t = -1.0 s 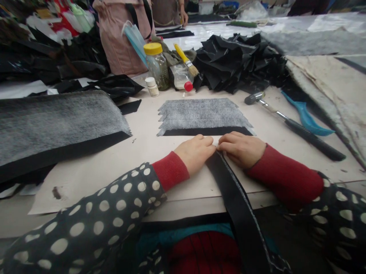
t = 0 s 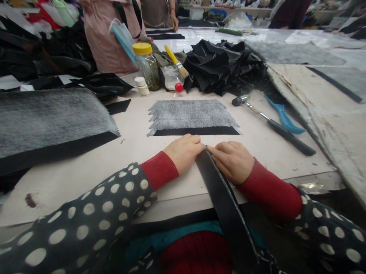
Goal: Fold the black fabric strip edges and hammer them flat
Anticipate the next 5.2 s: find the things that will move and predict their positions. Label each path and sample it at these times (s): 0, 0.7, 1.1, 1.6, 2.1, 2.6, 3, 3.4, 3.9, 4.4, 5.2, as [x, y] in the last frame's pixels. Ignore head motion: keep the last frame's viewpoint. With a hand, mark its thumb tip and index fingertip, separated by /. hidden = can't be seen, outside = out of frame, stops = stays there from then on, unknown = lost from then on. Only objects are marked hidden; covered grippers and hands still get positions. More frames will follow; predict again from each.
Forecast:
black fabric strip with folded edges: [226, 204] [228, 202] [225, 201] [218, 176] [196, 157] [199, 156] [197, 155] [196, 153] [196, 155] [194, 153] [192, 153]
black-handled hammer: [273, 125] [273, 125] [273, 125] [273, 125] [273, 125] [273, 125] [273, 125] [269, 121] [278, 124] [301, 165] [254, 176]
left hand: [198, 150]/[202, 151] [197, 151]/[198, 142] [197, 152]/[197, 146] [182, 133]/[184, 133] [169, 131]/[172, 126] [206, 168]/[209, 151] [214, 172]/[209, 156] [213, 170]/[212, 154] [216, 170]/[215, 156] [218, 171]/[217, 156] [213, 168]/[207, 167]
right hand: [212, 157]/[207, 149] [209, 155]/[207, 145] [205, 148]/[205, 152] [205, 155]/[199, 147] [226, 160]/[222, 142] [215, 166]/[214, 151] [228, 165]/[222, 147] [284, 135]/[279, 125] [281, 139]/[279, 138] [313, 208]/[304, 177] [286, 201]/[271, 175]

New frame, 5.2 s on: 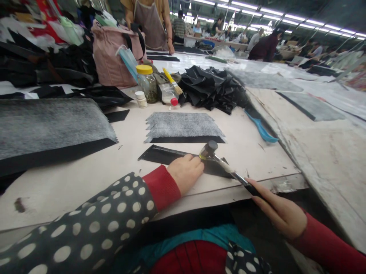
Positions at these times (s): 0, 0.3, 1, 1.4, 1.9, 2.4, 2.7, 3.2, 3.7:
black-handled hammer: [237, 177] [236, 174] [220, 168] [211, 150] [193, 156] [249, 133] [255, 138] stops
left hand: [202, 171]/[198, 170] [198, 171]/[197, 172] [200, 174]/[198, 175] [201, 175]/[199, 175] [203, 174]/[200, 176] [199, 162]/[200, 159] [193, 160]/[196, 150] [190, 151]/[192, 148] [189, 151]/[193, 149]
right hand: [262, 196]/[250, 175] [258, 192]/[247, 171] [242, 182]/[229, 165] [231, 169]/[218, 154] [212, 163]/[201, 154] [257, 143]/[258, 135] [233, 153]/[228, 143] [215, 155]/[208, 141] [203, 152]/[198, 150]

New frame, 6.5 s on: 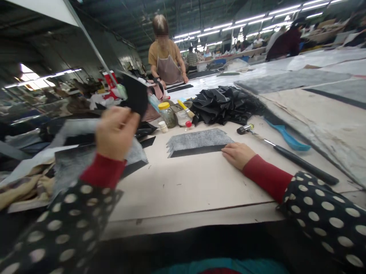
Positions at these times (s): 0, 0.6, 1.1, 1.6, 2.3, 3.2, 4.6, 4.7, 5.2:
black fabric strip with grey border: [133, 93] [207, 174] [207, 174] [207, 174] hidden [187, 171] [201, 163] stops
plain black fabric strip: [130, 167] [130, 167] [90, 186] [85, 187] [82, 188] [47, 132] [191, 171] stops
left hand: [155, 134]/[158, 133] [166, 170]/[170, 166] [139, 168]/[144, 167] [139, 165]/[144, 164] [117, 159]/[120, 159] [26, 143]/[16, 135] [170, 171]/[174, 162] stops
right hand: [224, 153]/[222, 152] [228, 152]/[225, 151] [225, 144]/[222, 145] [154, 169]/[151, 170] [137, 171]/[141, 170] [192, 182]/[189, 183] [240, 165]/[240, 152] [241, 167]/[239, 153] [240, 169]/[238, 156]

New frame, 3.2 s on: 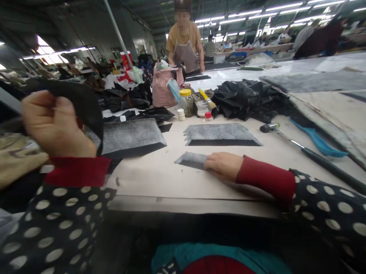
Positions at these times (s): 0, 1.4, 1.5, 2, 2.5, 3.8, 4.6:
black fabric strip with grey border: [200, 161] [227, 153] stops
plain black fabric strip: [83, 99] [228, 157] [227, 157] [225, 159] [229, 158] [235, 158] [235, 158]
left hand: [66, 106]/[59, 97] [190, 158]/[193, 149] [190, 158]/[193, 150] [190, 161]/[192, 152] [190, 161]/[192, 153] [191, 161]/[190, 153] [189, 160]/[193, 159]
right hand: [211, 171]/[207, 171] [266, 162]/[265, 149] [266, 163]/[264, 149] [263, 166]/[261, 153] [263, 166]/[258, 154] [266, 168]/[257, 157] [265, 167]/[259, 165]

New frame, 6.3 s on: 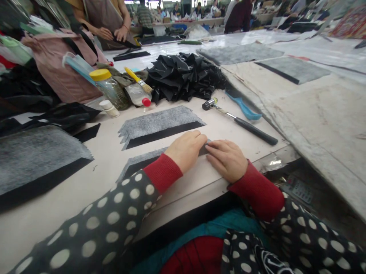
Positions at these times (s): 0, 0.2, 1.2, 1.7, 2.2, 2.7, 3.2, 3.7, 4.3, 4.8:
left hand: [199, 146]/[203, 147] [203, 148]/[206, 148] [204, 150]/[206, 145] [205, 149]/[212, 139] [203, 148]/[207, 142] [204, 148]/[208, 144] [202, 149]/[198, 135] [203, 149]/[198, 137] [193, 142]/[197, 140] [193, 143]/[197, 144]
right hand: [208, 157]/[204, 148] [218, 150]/[211, 143] [214, 147]/[207, 143] [212, 148]/[209, 147] [214, 148]/[208, 145] [220, 154]/[212, 150] [216, 140]/[210, 141] [200, 139]/[202, 141] [207, 140]/[199, 139] [209, 142]/[201, 143]

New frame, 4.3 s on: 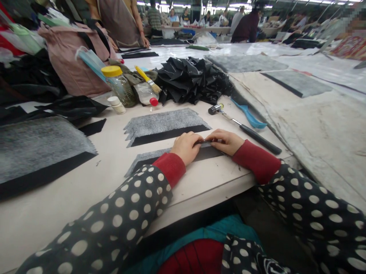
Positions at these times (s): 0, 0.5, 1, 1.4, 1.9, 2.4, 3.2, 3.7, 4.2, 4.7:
black fabric strip with grey border: [168, 151] [169, 149] [180, 148] [180, 148] [188, 148] [185, 148] stops
plain black fabric strip: [173, 157] [173, 156] [187, 155] [188, 155] [192, 156] [188, 156] [183, 158] [181, 158] [181, 158] [184, 158]
left hand: [199, 145]/[203, 143] [199, 145]/[203, 147] [194, 142]/[200, 141] [193, 144]/[200, 144] [190, 145]/[198, 145] [181, 148]/[190, 147] [170, 150]/[178, 148] [168, 151]/[176, 150] [160, 154]/[167, 152] [152, 155]/[160, 150]
right hand: [213, 144]/[205, 142] [214, 146]/[206, 147] [213, 146]/[213, 143] [215, 146]/[203, 142] [201, 149]/[205, 149] [202, 148]/[192, 145] [191, 150]/[183, 146] [178, 155]/[183, 153] [178, 154]/[171, 152] [170, 155]/[170, 154]

